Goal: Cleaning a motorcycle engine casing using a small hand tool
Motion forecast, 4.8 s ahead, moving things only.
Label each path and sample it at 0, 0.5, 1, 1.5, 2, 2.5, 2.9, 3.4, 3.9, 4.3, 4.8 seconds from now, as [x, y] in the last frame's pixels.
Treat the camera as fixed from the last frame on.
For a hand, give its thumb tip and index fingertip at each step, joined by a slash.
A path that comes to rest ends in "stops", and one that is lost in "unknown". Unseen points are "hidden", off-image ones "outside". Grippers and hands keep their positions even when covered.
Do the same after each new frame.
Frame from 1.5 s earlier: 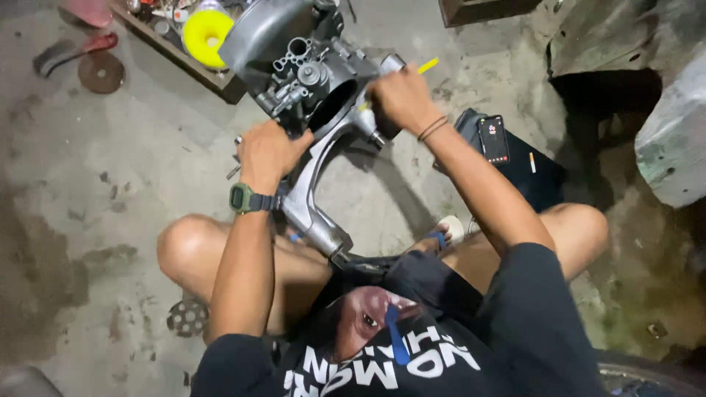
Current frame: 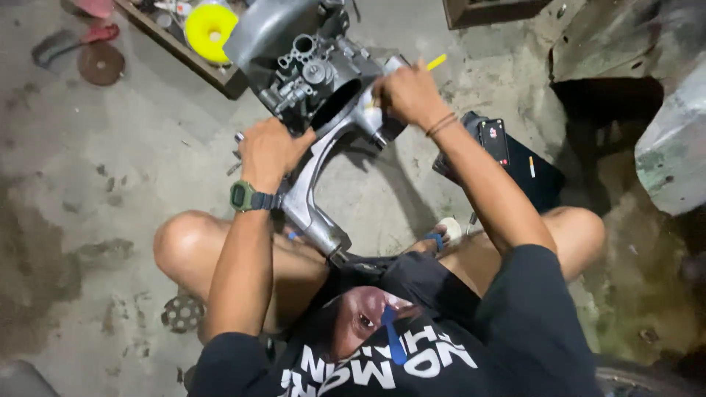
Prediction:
small yellow brush: [408, 82] [422, 89] [426, 98] [413, 99] [410, 90] [405, 91] [401, 89] [407, 89] [407, 93] [402, 110] [411, 110]
left hand: [313, 129]/[279, 139] [313, 128]/[279, 138] [311, 128]/[275, 136] [311, 128]/[275, 135] [312, 130]/[276, 136] [312, 131]/[275, 138] [306, 150]/[273, 131] [307, 146]/[273, 132] [312, 146]/[275, 130] stops
right hand: [377, 88]/[376, 100] [387, 98]/[389, 101] [391, 103]/[397, 102] [383, 98]/[378, 107] [379, 99]/[386, 100] [374, 100]/[384, 105] [382, 111]/[382, 106] [385, 97]/[376, 104] [376, 108]/[384, 100] [372, 128]/[378, 126] [384, 119]/[386, 119]

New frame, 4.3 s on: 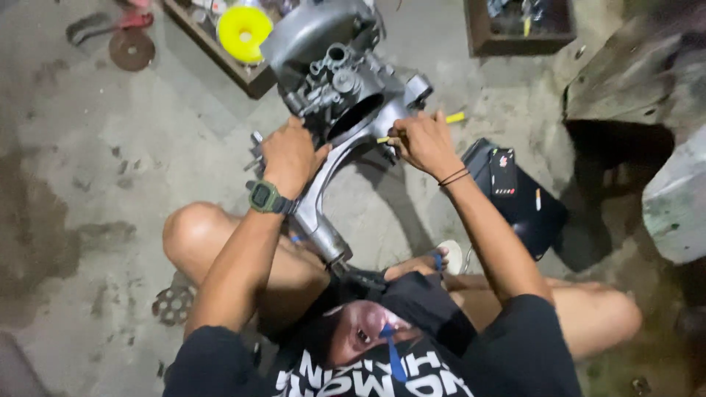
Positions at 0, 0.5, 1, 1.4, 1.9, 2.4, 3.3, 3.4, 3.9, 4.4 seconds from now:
small yellow brush: [421, 128] [431, 129] [426, 132] [429, 125] [425, 126] [425, 128] [432, 128] [411, 137] [538, 202] [522, 199]
left hand: [331, 149]/[298, 134] [331, 148]/[295, 134] [330, 145]/[293, 133] [329, 146]/[292, 135] [329, 145]/[292, 135] [327, 146]/[290, 132] [325, 145]/[289, 142] [325, 147]/[290, 143] [324, 146]/[284, 147] [323, 145]/[282, 142]
right hand: [390, 142]/[397, 141] [403, 135]/[404, 135] [399, 135]/[401, 137] [410, 118]/[399, 133] [407, 126]/[401, 136] [402, 117]/[396, 132] [402, 124]/[409, 130] [373, 144]/[388, 146] [524, 197]/[526, 200] [507, 190]/[515, 191]

